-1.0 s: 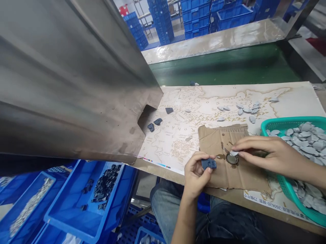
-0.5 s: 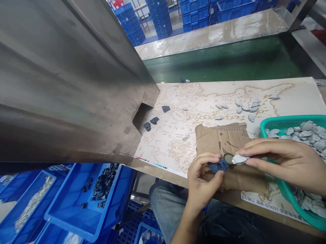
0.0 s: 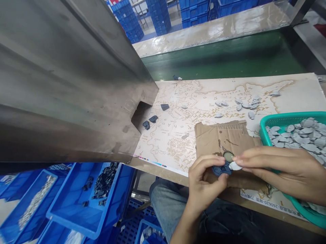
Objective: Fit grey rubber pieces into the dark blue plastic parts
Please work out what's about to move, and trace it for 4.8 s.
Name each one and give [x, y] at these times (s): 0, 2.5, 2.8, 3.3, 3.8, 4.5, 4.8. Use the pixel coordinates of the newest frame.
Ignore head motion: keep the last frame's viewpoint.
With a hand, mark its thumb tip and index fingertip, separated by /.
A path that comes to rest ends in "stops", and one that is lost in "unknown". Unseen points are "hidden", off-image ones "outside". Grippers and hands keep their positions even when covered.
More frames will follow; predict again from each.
dark blue plastic part: [222, 169] [160, 76] stops
grey rubber piece: [235, 166] [235, 72] stops
dark blue plastic part: [146, 125] hidden [185, 143] [189, 144] [186, 145] [190, 147] [187, 147]
grey rubber piece: hidden hidden hidden [291, 151] [220, 161] stops
right hand: [248, 164]/[236, 168] [287, 131]/[273, 131] [288, 132]/[281, 137] [283, 135]/[281, 129] [238, 145]/[237, 139] [226, 156]/[227, 158] [226, 156]/[231, 159]

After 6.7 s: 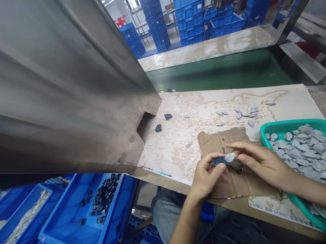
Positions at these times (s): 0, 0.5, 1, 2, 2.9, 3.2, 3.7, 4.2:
dark blue plastic part: [220, 161] [216, 89] [196, 92] stops
grey rubber piece: [230, 157] [212, 81] [219, 89] stops
dark blue plastic part: [158, 127] [158, 127] [165, 129] [196, 157] [194, 156] [194, 156] [199, 158] [204, 163]
left hand: [228, 162]/[227, 158] [161, 127]/[155, 120] [165, 130]/[166, 128] [198, 158]/[200, 151] [197, 157]/[199, 150] [197, 157]/[199, 150] [201, 160]/[202, 153] [206, 165]/[209, 158]
right hand: [235, 155]/[223, 150] [232, 89]/[232, 89] [256, 80]/[261, 79] unknown

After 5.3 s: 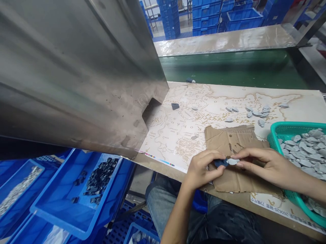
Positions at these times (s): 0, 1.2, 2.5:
dark blue plastic part: [221, 163] [252, 76] [250, 82]
grey rubber piece: [233, 161] [260, 71] [256, 84]
dark blue plastic part: [175, 106] [180, 106] [195, 145]
left hand: [222, 164]/[227, 161] [180, 112]/[179, 104] [202, 143]/[197, 143]
right hand: [235, 162]/[229, 161] [253, 77]/[256, 78] [293, 136]/[292, 137]

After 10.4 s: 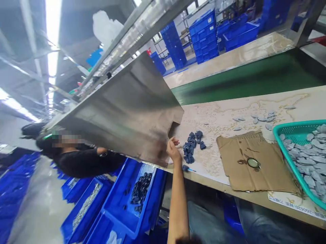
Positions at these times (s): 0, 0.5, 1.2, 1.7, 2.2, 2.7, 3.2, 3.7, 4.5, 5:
dark blue plastic part: [185, 168] [185, 168] [221, 165] [215, 164] [219, 164] [219, 165] [218, 165] [218, 164] [239, 170] [241, 172]
grey rubber piece: hidden hidden [269, 164] [243, 162] [243, 158] [242, 157] [241, 159] [241, 158] [243, 154] [242, 154]

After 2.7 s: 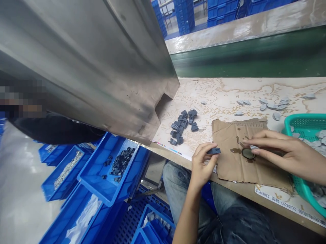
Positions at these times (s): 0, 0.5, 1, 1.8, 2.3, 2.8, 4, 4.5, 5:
dark blue plastic part: [214, 151] [212, 151] [213, 150] [241, 162] [243, 165] [242, 167] [289, 58] stops
grey rubber piece: [254, 148] [249, 150] [257, 149] [284, 146] [284, 146] [287, 150] [302, 50] stops
dark blue plastic part: [195, 127] [195, 127] [195, 127] [195, 127] [195, 127] [195, 127] [201, 127] [203, 131] [213, 142]
left hand: [215, 154]/[217, 146] [217, 152]/[213, 145] [219, 154]/[210, 145] [247, 163]/[235, 157] [253, 166]/[238, 161] [251, 166]/[238, 161] [198, 128]/[200, 122] [203, 135]/[204, 129] [216, 143]/[212, 140]
right hand: [252, 151]/[240, 145] [260, 150]/[244, 151] [254, 153]/[247, 157] [271, 155]/[258, 158] [268, 165]/[257, 168] [268, 170]/[257, 169] [312, 60]/[313, 60] outside/[320, 142] unknown

